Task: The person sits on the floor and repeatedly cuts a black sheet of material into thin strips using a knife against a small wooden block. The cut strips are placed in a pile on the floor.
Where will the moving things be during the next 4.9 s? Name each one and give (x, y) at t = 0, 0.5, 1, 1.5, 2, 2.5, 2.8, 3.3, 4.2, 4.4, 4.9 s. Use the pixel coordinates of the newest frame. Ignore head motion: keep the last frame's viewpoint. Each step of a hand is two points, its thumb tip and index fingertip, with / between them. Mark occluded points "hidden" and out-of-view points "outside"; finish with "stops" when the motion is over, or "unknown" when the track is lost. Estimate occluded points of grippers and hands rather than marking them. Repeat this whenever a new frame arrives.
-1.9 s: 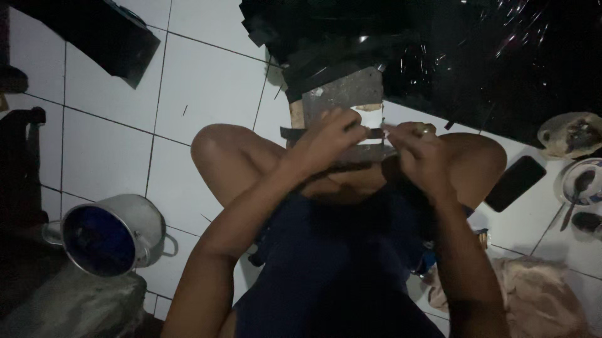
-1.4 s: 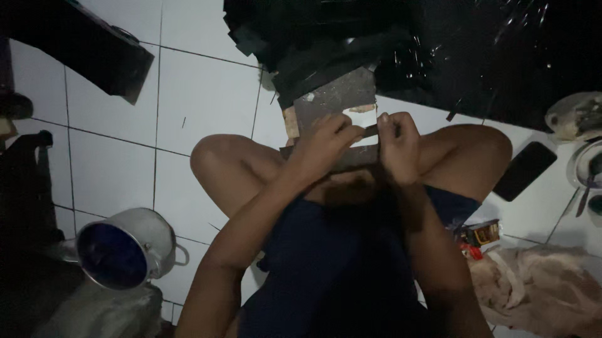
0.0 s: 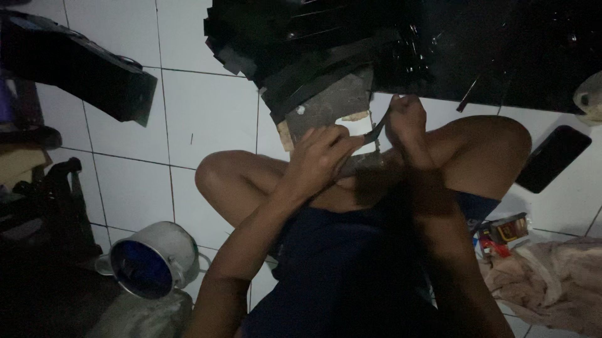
black plastic strip: (373, 133) (380, 121) (389, 125) (368, 142) (310, 147) (303, 149) (305, 148) (310, 146) (351, 145) (358, 142) (364, 141)
left hand: (353, 148)/(361, 140) (357, 151)/(371, 135) (362, 149)/(370, 128) (371, 133)/(387, 131) (319, 156)/(326, 134) (343, 154)/(346, 141) (338, 153)/(347, 144) (344, 159)/(351, 145) (340, 153)/(352, 144) (338, 153)/(353, 144) (344, 156)/(355, 145)
right hand: (397, 100)/(397, 107) (401, 93)/(400, 99) (507, 54)/(506, 61) (327, 228)/(338, 218) (363, 145)/(359, 131) (367, 148)/(358, 135) (372, 149)/(360, 139) (384, 150)/(374, 130) (379, 118)/(379, 127) (382, 114)/(382, 124) (383, 108)/(384, 118)

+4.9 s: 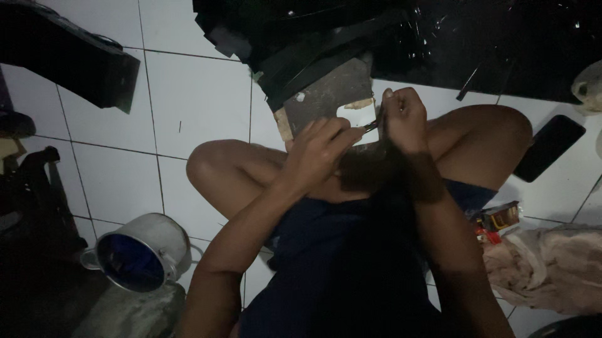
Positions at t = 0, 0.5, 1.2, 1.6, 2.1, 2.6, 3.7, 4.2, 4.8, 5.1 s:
black plastic strip: (370, 127) (375, 124) (383, 113) (390, 104) hidden hidden hidden hidden hidden hidden
black plastic strip: hidden hidden hidden hidden hidden hidden hidden outside (322, 140) (341, 135)
left hand: (350, 143)/(361, 132) (367, 187)/(365, 133) (350, 143)/(367, 130) (365, 145)/(379, 127) (362, 144)/(375, 119) (360, 141)/(370, 123) (291, 16)/outside (283, 10)/outside (335, 153)/(339, 140) (347, 145)/(347, 128)
right hand: (389, 92)/(390, 103) (391, 82)/(393, 91) (403, 77)/(401, 84) (414, 79)/(412, 84) (593, 3)/outside (466, 28)/(477, 16) (406, 119)/(404, 113) (410, 134)/(406, 130) (368, 138)/(367, 119) (363, 134)/(362, 122)

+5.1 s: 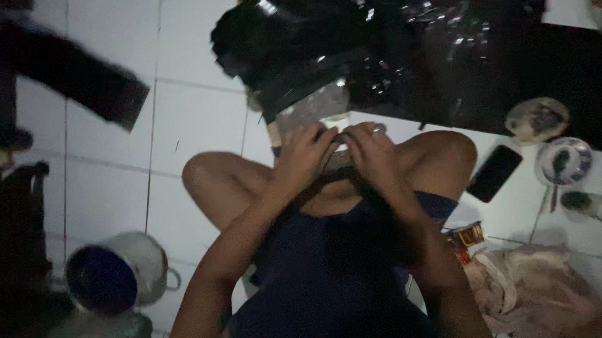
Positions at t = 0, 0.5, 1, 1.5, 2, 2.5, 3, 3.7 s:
black plastic strip: (329, 140) (306, 147) (313, 145) (318, 151) (341, 146) (354, 143) (357, 143) (362, 135)
left hand: (335, 148)/(335, 132) (335, 150)/(337, 139) (332, 149)/(339, 144) (345, 152)/(350, 141) (333, 153)/(344, 143) (335, 151)/(345, 141) (342, 149)/(349, 141) (349, 149)/(358, 137)
right hand: (349, 140)/(347, 130) (349, 142)/(345, 132) (368, 149)/(349, 137) (359, 129)/(359, 136) (365, 124)/(365, 134) (369, 120)/(369, 131) (374, 118)/(374, 126) (379, 116)/(378, 124)

